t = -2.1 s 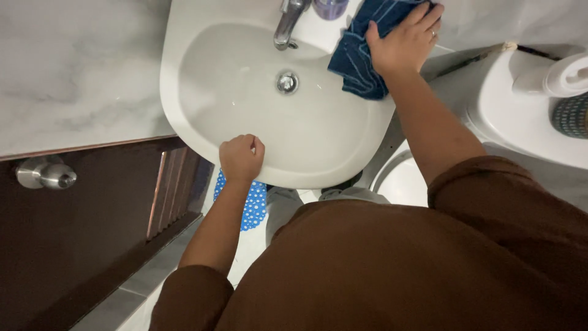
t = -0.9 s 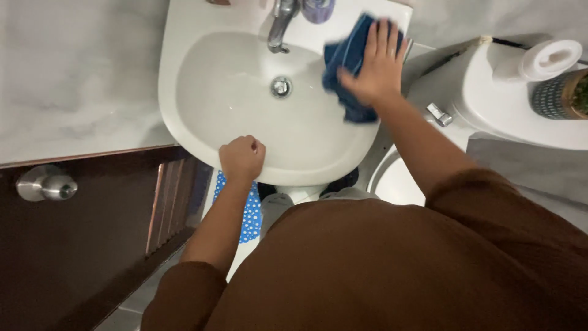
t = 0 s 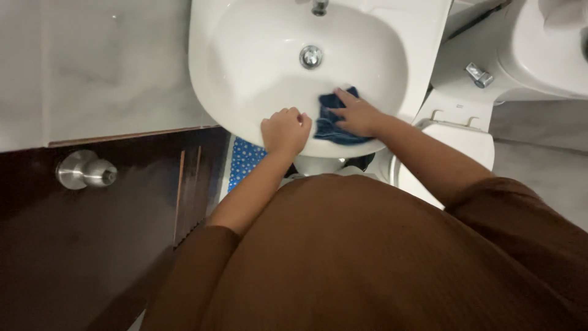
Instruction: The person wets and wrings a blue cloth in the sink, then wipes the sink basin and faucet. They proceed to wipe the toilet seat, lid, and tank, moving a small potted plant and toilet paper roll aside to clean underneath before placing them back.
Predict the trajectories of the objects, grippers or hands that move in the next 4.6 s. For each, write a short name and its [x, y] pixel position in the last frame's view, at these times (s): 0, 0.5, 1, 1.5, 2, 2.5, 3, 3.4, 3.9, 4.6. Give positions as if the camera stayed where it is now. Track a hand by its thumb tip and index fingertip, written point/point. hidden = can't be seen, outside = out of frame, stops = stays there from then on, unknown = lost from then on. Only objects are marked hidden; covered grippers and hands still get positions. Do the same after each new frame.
dark blue cloth: [338, 118] [323, 103] [220, 35] [284, 105] [307, 14] [281, 126] [354, 126] [407, 208] [438, 222] [433, 204]
left hand: [304, 115]/[297, 122] [236, 102]/[235, 92] [221, 95]/[212, 63] [229, 100]/[224, 64] [222, 97]/[209, 64] [242, 104]/[234, 73] [259, 99]/[254, 68] [269, 97]/[269, 77] [399, 205]/[413, 206] [414, 178]/[426, 168]
right hand: [339, 125]/[331, 111] [305, 114]/[325, 88] [200, 35]/[233, 15] [293, 117]/[287, 105] [299, 26]/[289, 15] [276, 130]/[282, 112] [344, 145]/[364, 132] [420, 209]/[422, 205] [450, 224]/[449, 227] [423, 189]/[441, 191]

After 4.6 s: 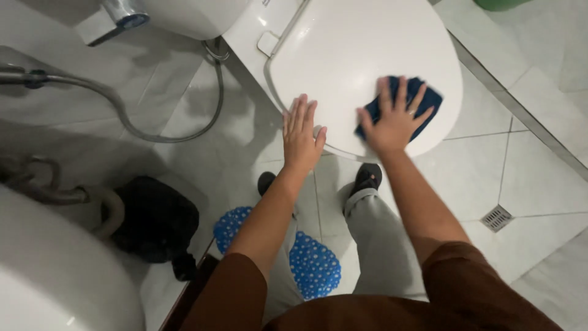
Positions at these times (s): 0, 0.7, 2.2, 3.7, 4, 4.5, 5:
dark blue cloth: [399, 109] [372, 107] [443, 106] [426, 131] [409, 169] [427, 203] [436, 213]
white toilet lid: [366, 69] [366, 69] [366, 69] [366, 69] [366, 69] [379, 85] [349, 19]
left hand: [325, 129]/[315, 103] [283, 100]/[268, 91] [287, 103]/[273, 89] [347, 167]/[343, 118] [365, 158]/[390, 150] [370, 173]/[394, 171] [284, 135]/[304, 106]
right hand: [360, 111]/[383, 78] [344, 118]/[357, 87] [428, 97]/[461, 79] [402, 140]/[421, 114] [414, 166]/[425, 159] [441, 201]/[447, 199] [454, 213]/[456, 207]

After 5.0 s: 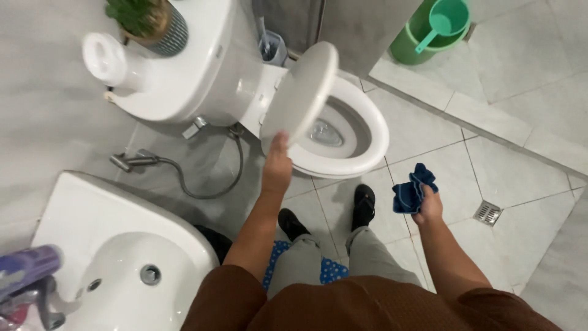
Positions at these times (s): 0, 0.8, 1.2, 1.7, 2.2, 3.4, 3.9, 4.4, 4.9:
dark blue cloth: [413, 189] [355, 189] [306, 112] [247, 36] [257, 28] [298, 75] [252, 81] [288, 66] [274, 109]
white toilet lid: [300, 95] [235, 93] [250, 58] [265, 36] [260, 34] [266, 32] [270, 31] [256, 29] [254, 27]
left hand: [283, 153]/[286, 135] [207, 121]/[189, 101] [228, 32]/outside [230, 26]/outside [227, 19]/outside [229, 30]/outside [232, 27]/outside [225, 20]/outside [227, 19]/outside
right hand: [422, 184]/[426, 181] [364, 178]/[365, 176] [315, 103]/[313, 101] [233, 48]/[243, 18] [266, 14]/[262, 19] [307, 58]/[301, 66] [232, 103]/[239, 80] [284, 69]/[299, 63] [268, 113]/[282, 101]

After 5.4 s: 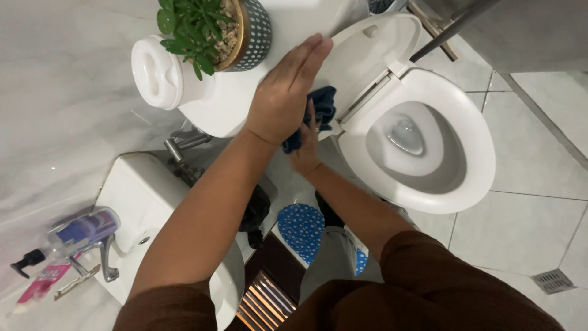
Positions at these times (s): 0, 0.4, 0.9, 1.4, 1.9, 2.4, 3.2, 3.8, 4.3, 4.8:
dark blue cloth: [312, 114] [341, 114] [317, 116] [336, 124] [301, 142] [332, 95] [339, 128] [380, 98] [354, 166] [448, 68]
white toilet lid: [351, 69] [352, 67] [362, 69] [360, 77] [366, 79] [369, 71] [353, 73] [347, 80] [345, 86] [356, 86]
left hand: [313, 73]/[326, 41] [315, 71]/[330, 41] [318, 73]/[333, 43] [319, 76]/[333, 48] [322, 79]/[338, 53] [334, 96]/[337, 55] [316, 76]/[329, 49] [317, 79]/[330, 50] [313, 76]/[337, 47] [318, 78]/[344, 51]
right hand: [284, 135]/[293, 111] [337, 110]/[351, 114] [283, 135]/[299, 113] [327, 122]/[344, 120] [302, 139]/[303, 122] [305, 116]/[304, 100] [342, 132]/[337, 130] [381, 96]/[382, 83] [349, 167]/[346, 158] [435, 64]/[435, 60]

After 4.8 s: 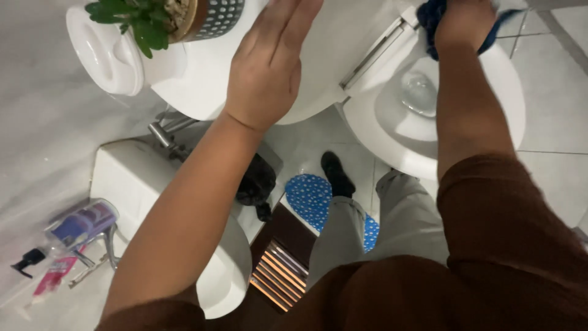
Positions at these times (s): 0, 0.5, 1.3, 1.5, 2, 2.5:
dark blue cloth: [455, 23] [355, 100] [499, 88] [491, 130] [390, 126] [361, 97]
white toilet lid: [338, 46] [342, 42] [352, 40] [345, 56] [333, 71] [322, 85]
right hand: [440, 20]/[439, 14] [344, 113]/[341, 108] [494, 95]/[495, 82] [486, 132]/[501, 121] [384, 131]/[396, 123] [357, 108]/[361, 98]

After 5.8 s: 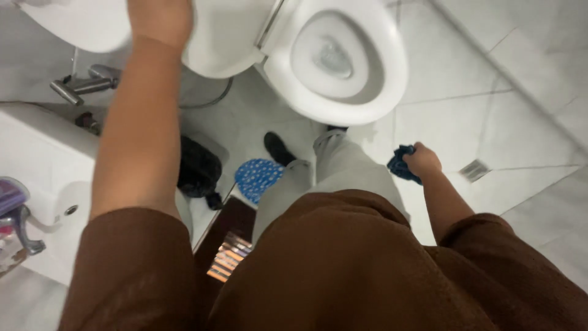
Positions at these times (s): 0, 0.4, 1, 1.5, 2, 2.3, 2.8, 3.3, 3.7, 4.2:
dark blue cloth: [404, 163] [445, 179] [434, 172] [403, 147] [279, 100] [220, 123] [100, 237] [35, 304] [92, 258] [115, 219]
white toilet lid: hidden hidden outside [163, 8] [162, 18] stops
right hand: [406, 157]/[413, 152] [446, 173]/[454, 169] [427, 177]/[434, 178] [416, 134]/[427, 135] [318, 74]/[327, 57] [216, 93]/[222, 74] [72, 245]/[65, 237] [19, 286]/[17, 285] [16, 275]/[18, 269] outside

